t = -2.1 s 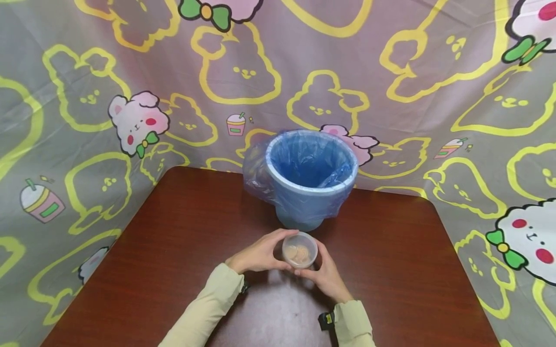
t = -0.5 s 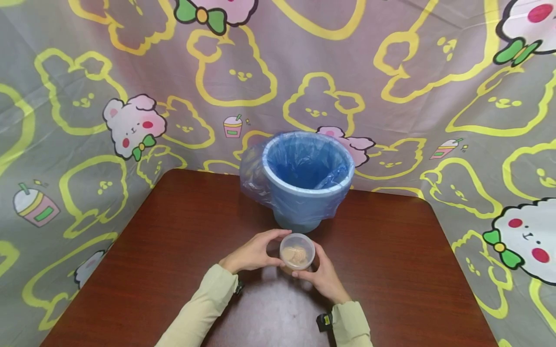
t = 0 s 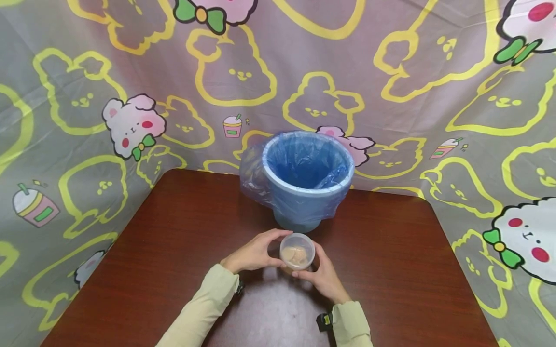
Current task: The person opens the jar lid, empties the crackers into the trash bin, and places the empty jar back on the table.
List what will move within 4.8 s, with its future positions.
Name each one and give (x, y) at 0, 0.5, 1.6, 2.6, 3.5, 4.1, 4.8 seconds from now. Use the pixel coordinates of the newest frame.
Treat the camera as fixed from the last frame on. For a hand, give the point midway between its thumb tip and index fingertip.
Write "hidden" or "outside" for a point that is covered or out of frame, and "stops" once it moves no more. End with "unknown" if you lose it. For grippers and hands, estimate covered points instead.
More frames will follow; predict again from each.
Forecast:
left hand: (289, 250) (294, 252) (305, 255) (303, 255) (293, 254) (290, 252) (289, 251)

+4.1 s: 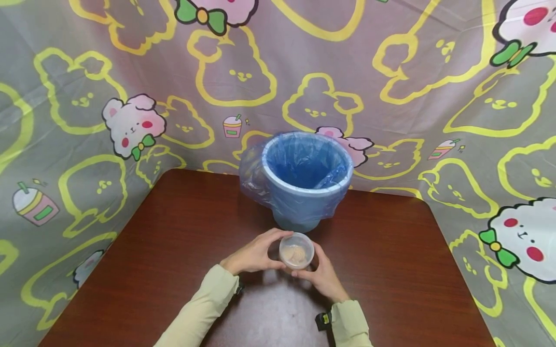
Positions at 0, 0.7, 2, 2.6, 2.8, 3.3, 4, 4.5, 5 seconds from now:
left hand: (289, 251) (289, 250) (300, 253) (303, 256) (304, 256) (303, 256) (299, 257) (295, 255) (291, 254)

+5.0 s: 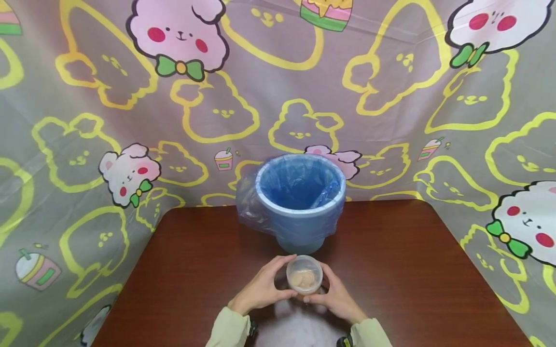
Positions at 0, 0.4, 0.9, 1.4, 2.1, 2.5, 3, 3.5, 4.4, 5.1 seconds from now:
left hand: (297, 276) (297, 275) (300, 275) (304, 276) stops

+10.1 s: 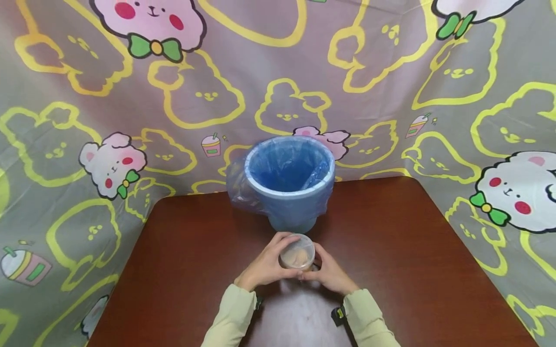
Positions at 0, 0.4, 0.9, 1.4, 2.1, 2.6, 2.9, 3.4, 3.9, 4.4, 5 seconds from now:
translucent round plastic jar lid: (296, 251) (296, 251) (294, 252) (289, 250) (272, 247) (258, 250) (247, 251) (228, 256) (210, 260) (200, 263) (197, 265)
left hand: (301, 257) (300, 257) (298, 256) (293, 253) (277, 250) (265, 252) (254, 253) (232, 255) (214, 259) (204, 261) (200, 264)

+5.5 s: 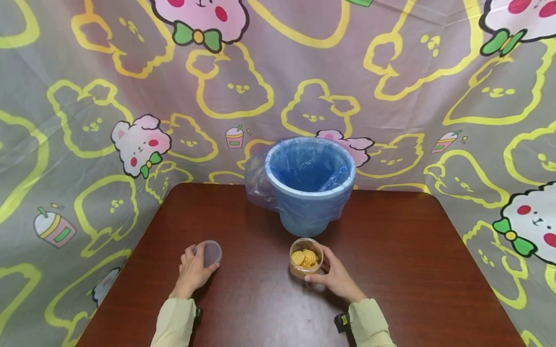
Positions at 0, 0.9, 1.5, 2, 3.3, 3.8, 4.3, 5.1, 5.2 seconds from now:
left hand: (210, 255) (210, 255) (225, 225) (255, 184) unknown

